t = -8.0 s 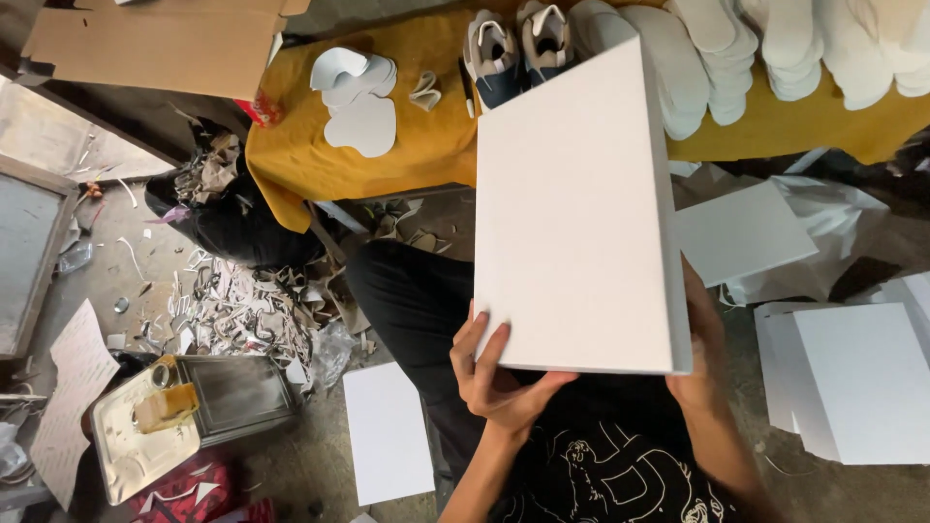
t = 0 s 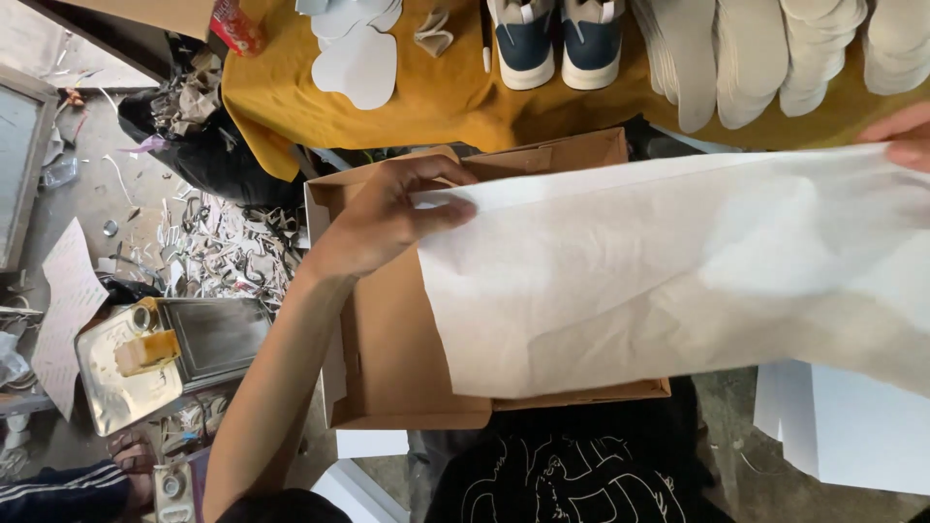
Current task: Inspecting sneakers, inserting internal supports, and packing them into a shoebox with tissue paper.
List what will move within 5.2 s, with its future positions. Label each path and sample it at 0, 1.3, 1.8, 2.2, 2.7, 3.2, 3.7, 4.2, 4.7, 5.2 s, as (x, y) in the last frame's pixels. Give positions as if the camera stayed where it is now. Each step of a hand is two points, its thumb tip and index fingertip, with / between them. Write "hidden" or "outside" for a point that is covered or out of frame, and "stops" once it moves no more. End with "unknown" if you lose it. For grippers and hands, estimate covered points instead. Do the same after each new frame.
white tissue paper sheet: (683, 269) (583, 264) (587, 268) (584, 269) (582, 272) (583, 273) (581, 272) stops
navy, white and beige sneaker: (591, 39) (591, 39) (591, 39) (591, 39) (591, 39) (591, 39) (591, 39) (597, 46) (653, 11) (764, 260)
left hand: (476, 213)/(475, 197) (593, 350)/(565, 317) (585, 345)/(550, 311) (577, 345)/(538, 310) (580, 347)/(534, 318) (576, 343)/(534, 319) (579, 345)/(544, 318) (572, 337)/(552, 313) stops
right hand: (885, 147)/(862, 133) (576, 307)/(544, 255) (546, 280)/(514, 235) (547, 305)/(506, 234) (614, 299)/(587, 225) (594, 273)/(576, 226) (572, 294)/(574, 241) (580, 92)/(629, 25) (678, 40)/outside (872, 227)/(854, 228)

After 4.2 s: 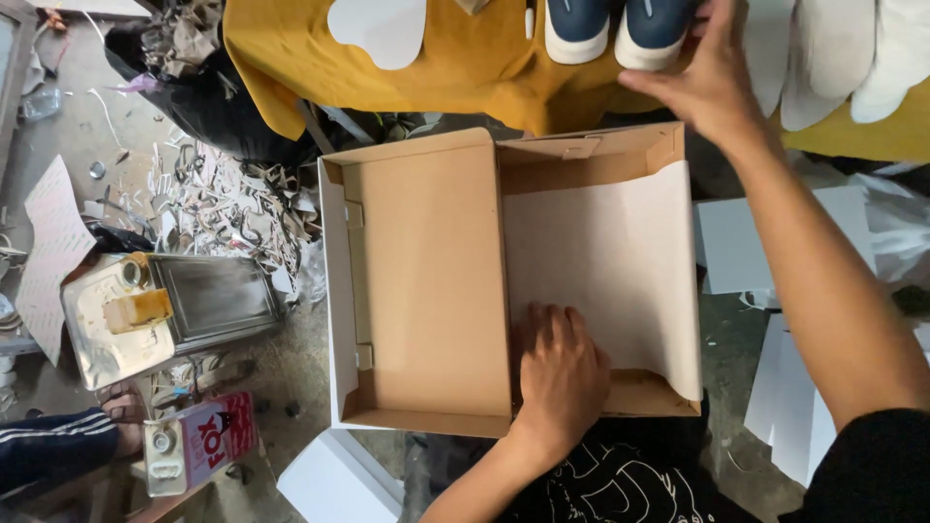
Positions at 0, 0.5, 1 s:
navy, white and beige sneaker: (657, 26) outside (809, 289)
right hand: (625, 76)/(695, 4) (752, 29)/outside outside/(908, 261)

